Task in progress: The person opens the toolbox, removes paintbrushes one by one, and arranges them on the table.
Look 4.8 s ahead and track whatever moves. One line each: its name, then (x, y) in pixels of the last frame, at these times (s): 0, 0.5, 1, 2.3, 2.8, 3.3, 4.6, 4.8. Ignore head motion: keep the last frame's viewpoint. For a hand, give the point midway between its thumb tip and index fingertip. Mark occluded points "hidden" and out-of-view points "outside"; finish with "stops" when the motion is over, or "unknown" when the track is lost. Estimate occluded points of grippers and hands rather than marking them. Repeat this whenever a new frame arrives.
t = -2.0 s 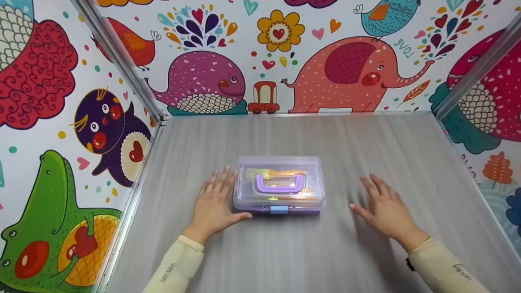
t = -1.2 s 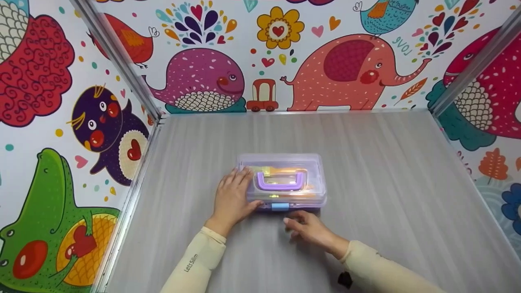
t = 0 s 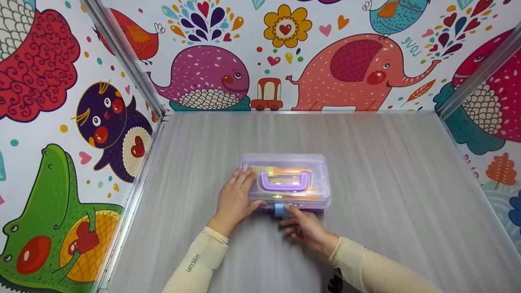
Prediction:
left hand: (260, 192) (260, 193) (260, 192) (260, 191) (260, 188) (259, 178) (248, 195) (249, 195)
right hand: (284, 214) (285, 215) (286, 220) (323, 192) (322, 190) (324, 190) (325, 180) (327, 173)

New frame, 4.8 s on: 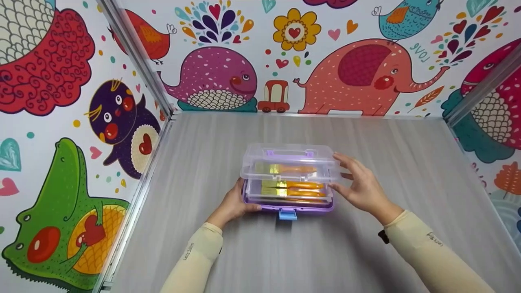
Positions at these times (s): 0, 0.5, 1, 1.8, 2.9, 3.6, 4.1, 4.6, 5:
purple toolbox with clear lid: (289, 180) (289, 176) (289, 170) stops
right hand: (332, 175) (333, 151) (335, 135) (332, 135) (327, 142) (324, 146) (324, 148) (341, 140) (331, 126)

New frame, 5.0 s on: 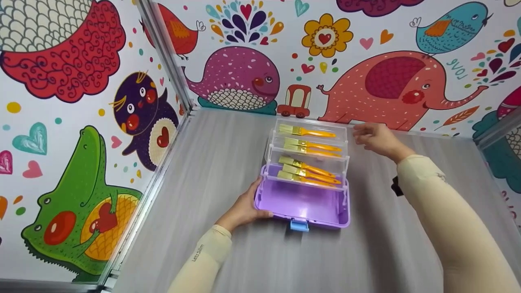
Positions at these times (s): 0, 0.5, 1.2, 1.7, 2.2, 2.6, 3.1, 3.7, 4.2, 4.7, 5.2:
wide orange-handled paintbrush: (308, 132) (308, 132) (304, 132) (305, 132) (306, 134) (306, 135) (306, 134) (322, 120) (356, 120) (378, 141) (381, 171)
right hand: (353, 138) (321, 129) (311, 136) (310, 139) (310, 140) (309, 141) (308, 138) (325, 126) (361, 129) (380, 151) (382, 175)

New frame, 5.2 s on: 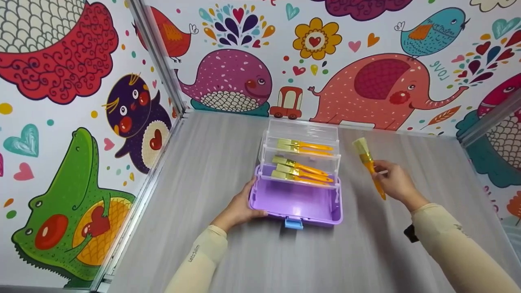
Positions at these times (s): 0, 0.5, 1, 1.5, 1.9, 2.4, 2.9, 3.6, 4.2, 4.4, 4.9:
wide orange-handled paintbrush: (371, 168) (360, 180) (351, 183) (347, 184) (345, 184) (346, 185) stops
right hand: (372, 172) (359, 183) (351, 185) (346, 186) (343, 186) (347, 188) (350, 189) (364, 183) (357, 152) (339, 148) (310, 151)

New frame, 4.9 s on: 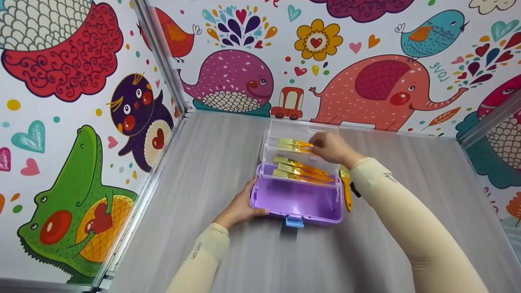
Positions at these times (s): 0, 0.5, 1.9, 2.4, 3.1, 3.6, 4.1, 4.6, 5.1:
narrow orange-handled paintbrush: (306, 144) (306, 144) (306, 144) (306, 144) (312, 142) (332, 140) (364, 149) (371, 171) (371, 182)
right hand: (311, 151) (307, 156) (308, 157) (307, 155) (316, 148) (336, 148) (367, 160) (372, 177) (372, 188)

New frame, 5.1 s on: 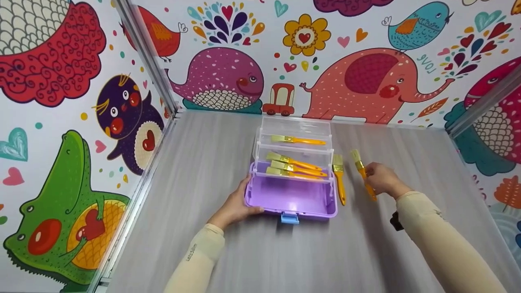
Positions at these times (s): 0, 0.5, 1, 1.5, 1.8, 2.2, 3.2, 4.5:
narrow orange-handled paintbrush: (364, 175) (358, 180) (354, 184) (352, 186) stops
right hand: (364, 181) (360, 185) (356, 190) (355, 191) (353, 192) (353, 192) (355, 191) (346, 149)

